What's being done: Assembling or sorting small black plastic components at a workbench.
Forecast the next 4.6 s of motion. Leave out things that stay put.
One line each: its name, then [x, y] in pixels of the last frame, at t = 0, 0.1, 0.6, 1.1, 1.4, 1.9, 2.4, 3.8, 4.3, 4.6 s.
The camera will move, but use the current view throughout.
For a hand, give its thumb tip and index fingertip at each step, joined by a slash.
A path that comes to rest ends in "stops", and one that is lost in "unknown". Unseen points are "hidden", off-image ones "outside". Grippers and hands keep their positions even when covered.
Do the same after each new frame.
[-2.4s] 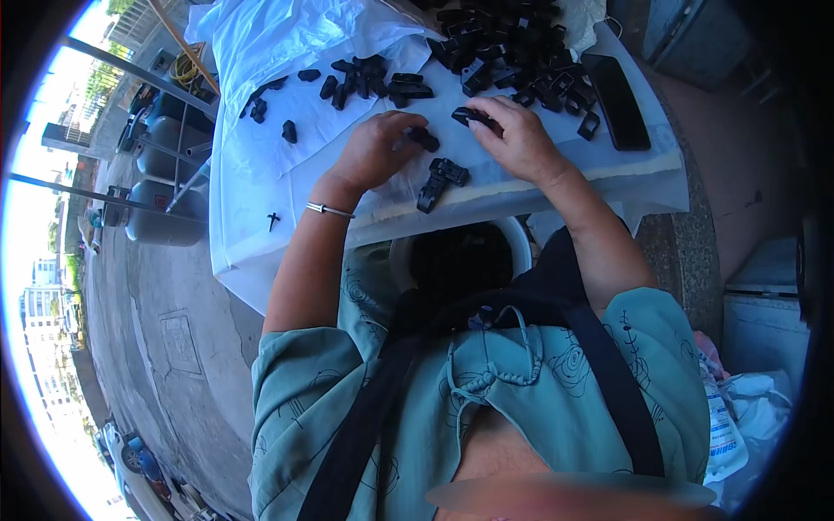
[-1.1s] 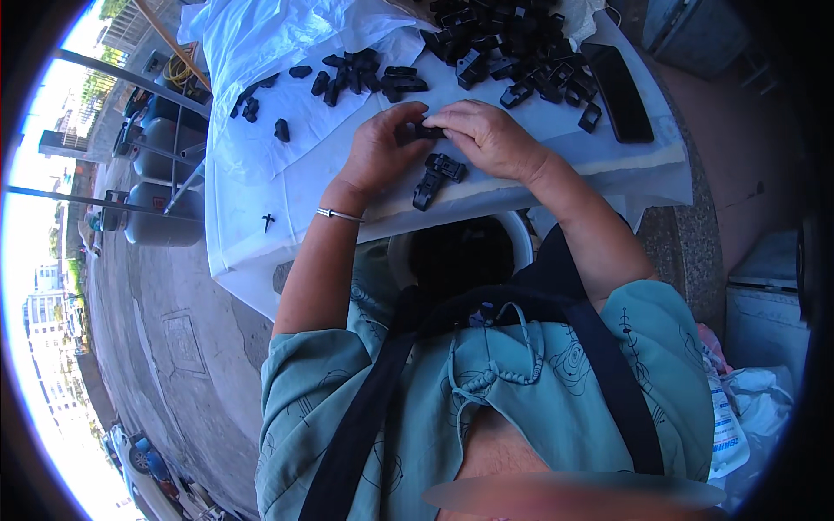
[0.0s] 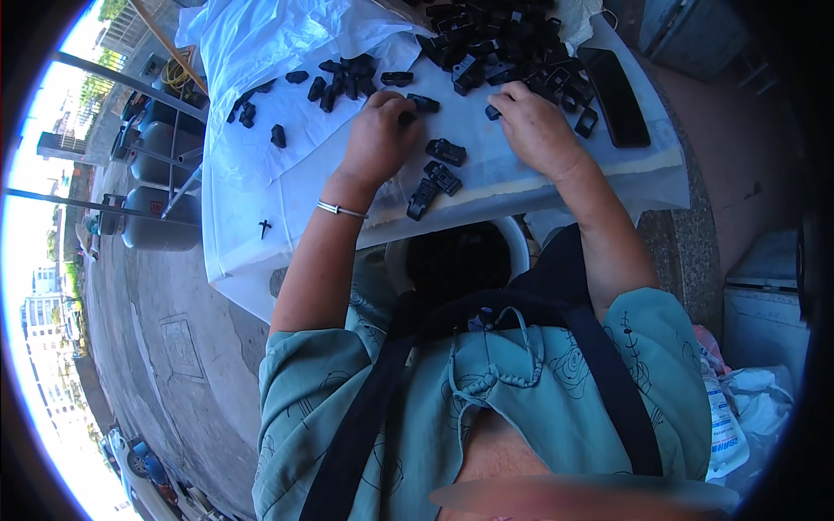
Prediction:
assembled black plastic buckle: [422, 199] [422, 199] [422, 199] [422, 199] [422, 199] [422, 199] [422, 199] [422, 199] [422, 199] [414, 224]
black plastic buckle insert: [407, 119] [418, 125] [426, 122] [423, 126] hidden hidden hidden hidden hidden hidden
black plastic buckle frame: [496, 111] [481, 118] [466, 111] [431, 127] [469, 175] stops
black plastic buckle insert: [424, 103] [424, 103] [424, 103] [424, 103] [423, 97] [408, 118] [415, 118] hidden hidden hidden
black plastic buckle frame: [467, 76] [467, 76] [467, 76] [467, 76] [461, 81] [454, 97] [435, 105] hidden hidden hidden
black plastic buckle insert: [397, 78] [397, 78] [397, 78] [397, 78] [397, 78] [397, 78] [397, 78] [397, 99] [392, 126] hidden
black plastic buckle frame: hidden hidden hidden hidden hidden hidden [439, 75] [428, 112] [403, 123] [401, 125]
left hand: [412, 125]/[411, 107] [421, 132]/[424, 111] [423, 131]/[421, 97] [423, 139]/[423, 101] [422, 105]/[423, 82] [415, 135]/[407, 115] [421, 129]/[422, 111] [410, 107]/[403, 84] [411, 139]/[395, 95] [408, 140]/[400, 105]
right hand: [506, 116]/[492, 96] [491, 123]/[478, 101] [470, 116]/[459, 89] [446, 129]/[429, 112] [464, 95]/[458, 74] [457, 127]/[452, 114] [438, 106]/[433, 87] [441, 110]/[447, 105] [427, 120]/[411, 107] [425, 140]/[419, 115]

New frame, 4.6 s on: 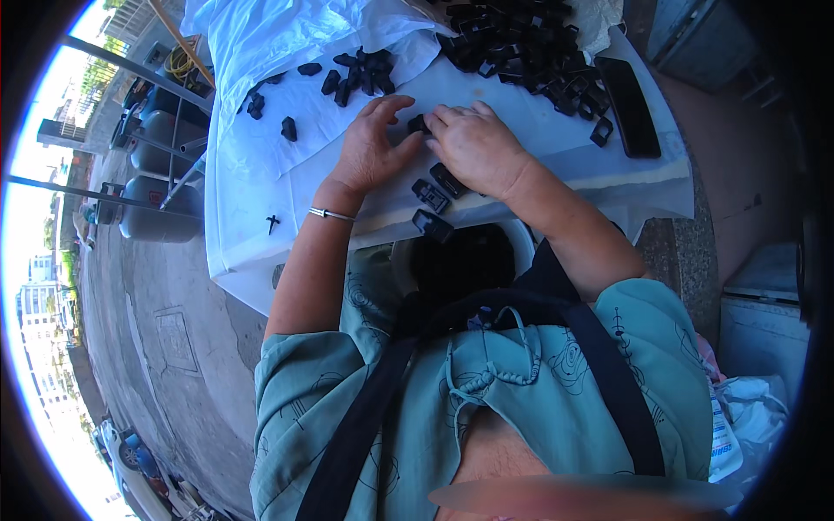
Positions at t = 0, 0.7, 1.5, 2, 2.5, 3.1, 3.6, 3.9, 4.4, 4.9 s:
black plastic buckle frame: [489, 179] [489, 179] [489, 179] [489, 179] [484, 211] hidden hidden hidden hidden hidden
black plastic buckle frame: [421, 125] [439, 184] stops
black plastic buckle insert: hidden [419, 108] [427, 143] [417, 147] hidden hidden hidden hidden hidden hidden
black plastic buckle frame: hidden [482, 86] [485, 147] [435, 146] [429, 151] [459, 150] stops
black plastic buckle insert: hidden hidden [409, 104] [409, 104] [409, 104] [424, 127] [429, 129] [427, 131] [415, 133] hidden
black plastic buckle frame: hidden hidden hidden hidden hidden [479, 97] [466, 121] [461, 120] [425, 133] [427, 138]
left hand: [421, 140]/[414, 104] [424, 125]/[422, 92] [434, 152]/[426, 133] [428, 160]/[414, 103] [412, 141]/[407, 112] [413, 145]/[423, 123] [420, 144]/[417, 114] [420, 145]/[413, 103] [430, 146]/[414, 99] [425, 144]/[416, 106]
right hand: [437, 141]/[432, 115] [500, 103]/[484, 81] [488, 151]/[474, 130] [449, 141]/[427, 126] [442, 164]/[428, 139] [493, 105]/[482, 78] [475, 103]/[478, 98] [467, 113]/[459, 98] [445, 133]/[428, 114] [443, 150]/[435, 124]

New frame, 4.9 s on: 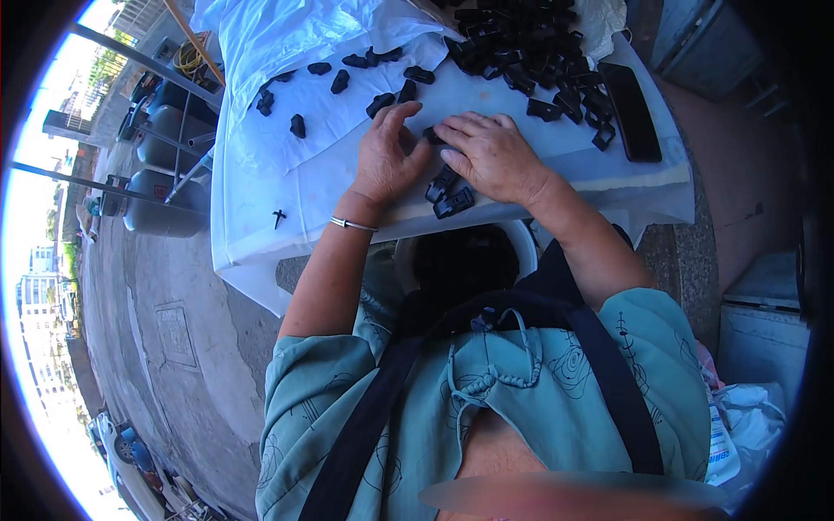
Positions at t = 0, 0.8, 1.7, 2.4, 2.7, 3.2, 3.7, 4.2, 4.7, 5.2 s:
black plastic buckle frame: [435, 135] [458, 151] [458, 151] [458, 151] [458, 151] [458, 151] hidden hidden hidden hidden
black plastic buckle insert: [407, 91] [438, 115] hidden hidden hidden hidden hidden hidden hidden hidden
black plastic buckle frame: [543, 111] [486, 122] [467, 124] [462, 143] [453, 172] stops
black plastic buckle insert: [380, 104] [380, 104] [376, 105] [416, 110] [432, 116] [436, 119] [444, 125] [436, 125] hidden hidden
black plastic buckle frame: hidden hidden hidden [469, 132] [477, 131] [459, 135] [464, 107] [450, 123] [440, 127] [459, 159]
left hand: [431, 143]/[422, 107] [431, 122]/[425, 100] [376, 116]/[366, 94] [422, 115]/[414, 99] [432, 128]/[435, 108] [431, 135]/[424, 99] [432, 139]/[426, 101] [436, 141]/[428, 99] [434, 143]/[426, 97] [424, 86]/[426, 68]
right hand: [449, 150]/[441, 124] [498, 111]/[479, 92] [471, 121]/[459, 99] [473, 135]/[458, 119] [495, 125]/[473, 108] [482, 130]/[454, 108] [468, 127]/[452, 102] [462, 125]/[444, 109] [457, 130]/[438, 116] [525, 76]/[525, 54]

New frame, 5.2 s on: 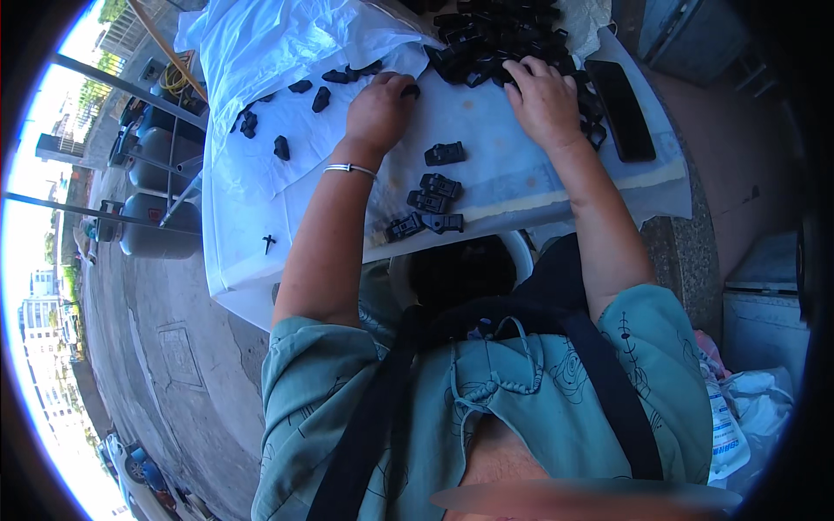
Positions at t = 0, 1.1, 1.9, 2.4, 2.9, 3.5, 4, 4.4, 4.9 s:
white plastic sack: [300, 57] [300, 57] [300, 57] [300, 57] [269, 86] [242, 101] [237, 88] [245, 91] [273, 79]
black plastic buckle insert: [409, 90] [435, 135] hidden hidden hidden hidden hidden hidden hidden
black plastic buckle frame: hidden [470, 118] [438, 158] stops
left hand: [410, 98]/[410, 80] [432, 147]/[436, 110] [357, 73]/[333, 60] [426, 127]/[415, 91] [416, 101]/[383, 65] [309, 33]/[317, 43] [312, 34]/[321, 33] [398, 83]/[398, 74] [293, 75]/[289, 75]
right hand: [511, 81]/[510, 59] [475, 124]/[462, 98] [456, 144]/[444, 116] [491, 110]/[484, 86] [436, 52]/[418, 48] [417, 44]/[410, 42] [334, 62]/[332, 52] [461, 78]/[446, 60] [342, 48]/[332, 37]

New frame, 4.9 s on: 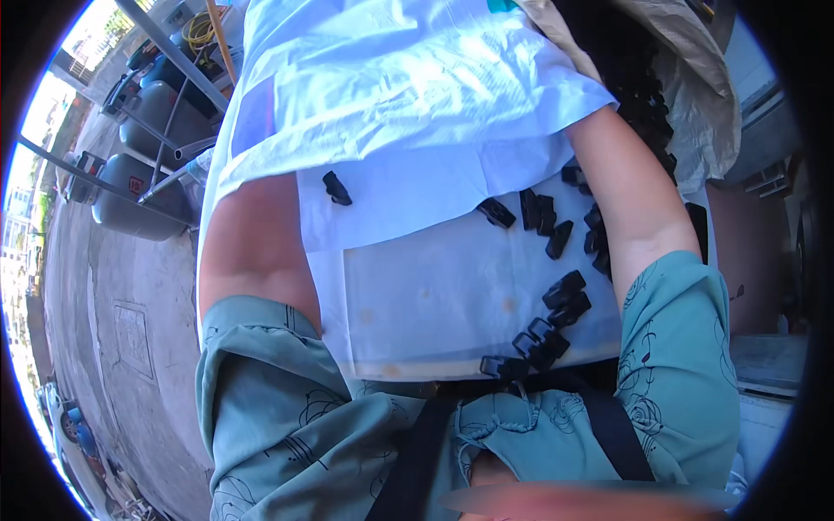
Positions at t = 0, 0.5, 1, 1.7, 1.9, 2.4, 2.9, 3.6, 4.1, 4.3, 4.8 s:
white plastic sack: [404, 98] [390, 79] [399, 69] [395, 105] stops
black plastic buckle insert: hidden hidden hidden hidden hidden hidden [482, 251] [495, 262] [500, 271] [511, 286] [496, 287]
black plastic buckle frame: hidden hidden hidden hidden hidden hidden [613, 224] [572, 242] [547, 278] [548, 255] [505, 278]
left hand: [369, 79]/[356, 73] [379, 103]/[367, 99] [379, 83]/[361, 76] [430, 150]/[394, 93] [437, 149]/[404, 94] [461, 230]/[459, 202] [476, 248]/[465, 230] [493, 282]/[486, 258] [493, 289]/[490, 262] [498, 302]/[503, 276] [498, 305]/[508, 268]
right hand: [482, 85]/[465, 58] [456, 42]/[447, 26] [427, 39]/[424, 17] [649, 216]/[655, 195] [622, 216]/[634, 192] [590, 252]/[604, 221] [618, 239]/[627, 228] [587, 267]/[585, 238] [568, 301]/[549, 277] [570, 270]/[565, 244] [537, 297]/[526, 283]

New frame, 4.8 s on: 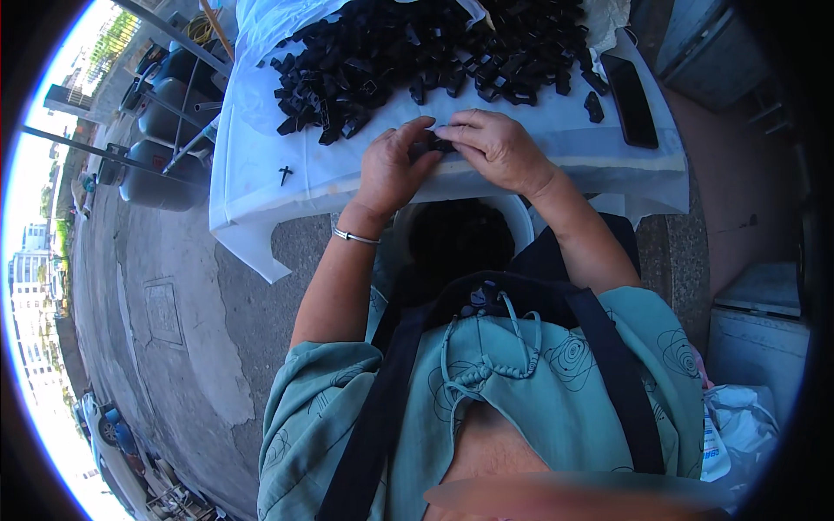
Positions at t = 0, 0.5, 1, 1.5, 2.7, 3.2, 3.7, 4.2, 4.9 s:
black plastic buckle frame: [440, 141] [440, 142] [454, 158] [454, 158] [451, 176] hidden hidden hidden hidden
black plastic buckle frame: hidden hidden [526, 95] [501, 115] [449, 131] [479, 135] stops
black plastic buckle insert: hidden hidden hidden [440, 91] [440, 91] [448, 106] [450, 118] stops
black plastic buckle frame: hidden hidden hidden hidden hidden [494, 92] [514, 107] [512, 121] [462, 114]
left hand: [434, 158]/[431, 123] [436, 158]/[431, 124] [423, 99]/[418, 87] [434, 135]/[433, 104] [433, 135]/[428, 96] [441, 120]/[439, 106] [445, 133]/[446, 111] [446, 138]/[447, 112] [449, 138]/[448, 94]
right hand: [461, 141]/[442, 126] [461, 147]/[441, 134] [517, 106]/[514, 85] [500, 120]/[495, 101] [463, 145]/[446, 129] [486, 98]/[492, 84] [517, 87]/[530, 107] [521, 93]/[526, 99] [466, 105]/[459, 95]

